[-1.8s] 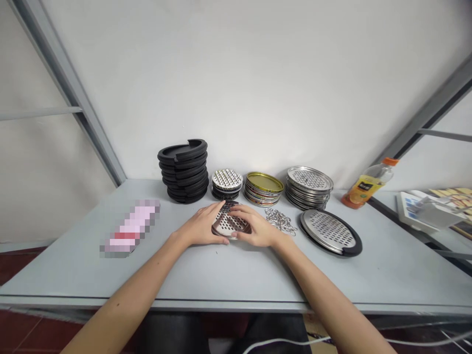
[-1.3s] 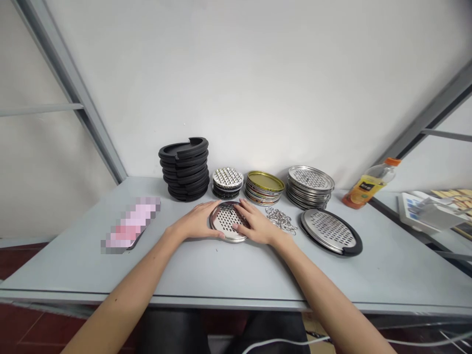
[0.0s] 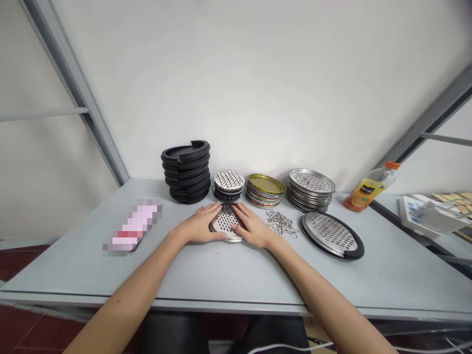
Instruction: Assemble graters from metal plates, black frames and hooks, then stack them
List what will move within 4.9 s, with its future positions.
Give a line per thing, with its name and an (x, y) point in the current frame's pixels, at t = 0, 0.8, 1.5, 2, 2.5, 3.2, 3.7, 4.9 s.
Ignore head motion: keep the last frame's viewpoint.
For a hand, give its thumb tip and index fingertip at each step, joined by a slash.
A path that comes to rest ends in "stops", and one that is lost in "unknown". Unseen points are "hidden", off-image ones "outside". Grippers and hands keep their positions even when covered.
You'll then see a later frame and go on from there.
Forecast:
perforated round metal plate: (229, 222) (237, 219) (238, 219) (245, 226) (250, 230) (239, 221) (242, 217) (239, 219)
black round plastic frame: (185, 151) (190, 149) (201, 150) (243, 202) (222, 219) (206, 203) (208, 206) (214, 221)
left hand: (225, 237)/(224, 205) (200, 162)/(197, 147) (212, 156)/(216, 149) (217, 209)/(227, 193) (210, 217)/(214, 204) (210, 210)/(211, 202) (187, 208)/(197, 201) (213, 240)/(215, 205)
right hand: (232, 227)/(232, 206) (239, 223)/(241, 207) (240, 223)/(242, 208) (247, 211)/(248, 189) (246, 213)/(240, 207) (234, 242)/(234, 209) (242, 228)/(235, 207) (237, 242)/(228, 223)

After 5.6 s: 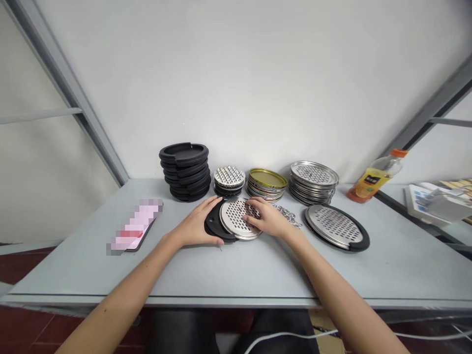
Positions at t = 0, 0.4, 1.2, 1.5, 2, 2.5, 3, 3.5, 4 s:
perforated round metal plate: (241, 218) (239, 219) (233, 219) (232, 219) (227, 219) stops
left hand: (223, 246)/(222, 197) (223, 247)/(223, 201) (216, 244)/(219, 203) stops
right hand: (244, 217)/(244, 204) (243, 218)/(241, 205) (243, 233)/(240, 203) (243, 242)/(238, 205) (235, 243)/(233, 205) (244, 239)/(238, 202) (241, 239)/(236, 205) stops

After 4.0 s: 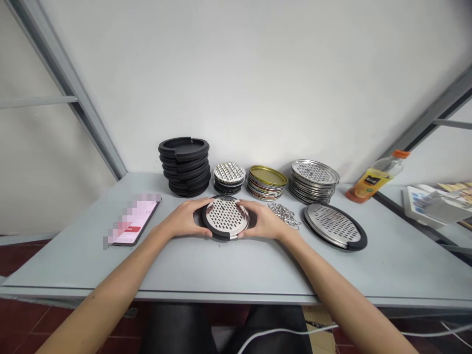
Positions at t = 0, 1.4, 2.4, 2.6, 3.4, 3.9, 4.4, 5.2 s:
perforated round metal plate: (227, 216) (229, 215) (230, 208) (232, 201) (231, 211) (235, 208) (283, 212) (348, 217)
black round plastic frame: (223, 219) (226, 218) (228, 212) (230, 206) (233, 216) (235, 214) (351, 205) (341, 222)
left hand: (212, 237)/(216, 199) (212, 240)/(217, 204) (216, 217)/(217, 204) (213, 211)/(217, 201) (218, 223)/(223, 212) (214, 224)/(216, 198) (211, 219)/(210, 202) (211, 218)/(210, 205)
right hand: (240, 239)/(235, 203) (240, 235)/(236, 201) (243, 220)/(236, 202) (242, 210)/(238, 200) (230, 238)/(224, 210) (236, 235)/(228, 211) (375, 207)/(365, 192) (325, 228)/(324, 213)

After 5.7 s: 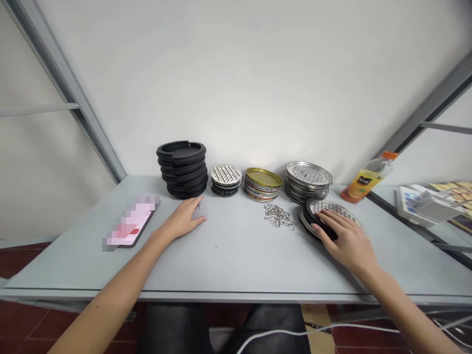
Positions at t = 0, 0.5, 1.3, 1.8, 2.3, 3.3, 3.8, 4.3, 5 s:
perforated round metal plate: (334, 215) (335, 218) (335, 218) (335, 218) (333, 217) hidden hidden (212, 222) (222, 223)
black round plastic frame: (329, 219) (331, 223) (331, 223) (331, 223) (327, 220) (217, 201) (199, 201) (212, 217) (222, 219)
small metal hook: (198, 207) (198, 208) (219, 207) (216, 210) (215, 210) hidden hidden (241, 207) (241, 199)
left hand: (204, 216)/(204, 197) (197, 209)/(200, 205) (214, 210)/(216, 212) (211, 211)/(215, 210) (213, 212)/(216, 211) (208, 189)/(212, 191) (191, 183)/(199, 184) (212, 199)/(209, 201) (217, 215)/(221, 202)
right hand: (314, 225)/(314, 213) (240, 206)/(234, 206) (260, 189)/(257, 179) (266, 186)/(263, 185) (302, 224)/(313, 205) (238, 179)/(230, 184) (225, 218)/(216, 221) (244, 207)/(239, 207) (243, 197)/(242, 191)

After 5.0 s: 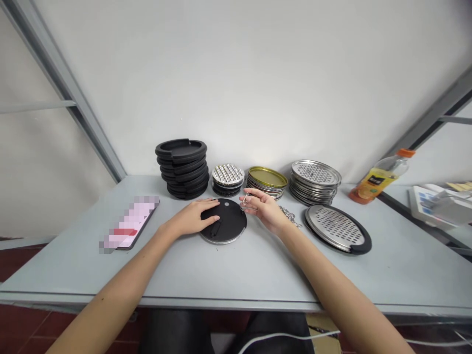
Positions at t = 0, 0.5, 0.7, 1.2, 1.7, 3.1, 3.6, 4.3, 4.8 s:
perforated round metal plate: (223, 225) (228, 220) (229, 225) (230, 228) (239, 227) (236, 228) (236, 228) (231, 225) hidden
black round plastic frame: (223, 220) (227, 214) (228, 220) (229, 224) (238, 222) (236, 224) (236, 224) (230, 220) (237, 225)
small metal hook: (243, 200) (238, 203) (239, 202) (243, 197) (242, 195) (227, 212) (227, 208) (238, 204) (237, 206)
left hand: (218, 216)/(222, 202) (222, 207)/(221, 202) (215, 201)/(213, 210) (216, 250)/(226, 206) (231, 232)/(231, 210) (223, 209)/(226, 209) (224, 210)/(228, 208) (223, 239)/(228, 205) (219, 247)/(228, 215)
right hand: (246, 198)/(244, 191) (241, 200)/(241, 197) (244, 198)/(243, 196) (245, 197)/(247, 193) (246, 195)/(245, 194) (229, 216)/(229, 212) (230, 213)/(225, 215) (243, 203)/(239, 210) (242, 206)/(239, 210)

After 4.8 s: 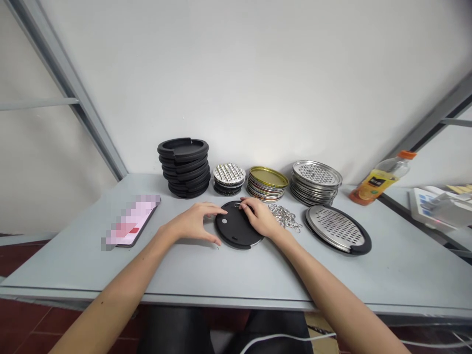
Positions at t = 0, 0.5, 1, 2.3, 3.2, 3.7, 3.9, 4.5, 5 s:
small metal hook: (238, 206) (234, 209) (249, 195) (237, 198) (230, 199) stops
left hand: (221, 246)/(229, 214) (220, 251)/(228, 202) (233, 249)/(230, 208) (235, 246)/(229, 205) (231, 206)/(226, 200) (234, 207)/(227, 200) stops
right hand: (244, 205)/(240, 210) (240, 207)/(235, 214) (252, 195)/(247, 196) (241, 197)/(237, 198) (238, 201)/(231, 198) (239, 202)/(231, 197) (239, 203)/(232, 200) (240, 205)/(231, 201) (239, 205)/(231, 204)

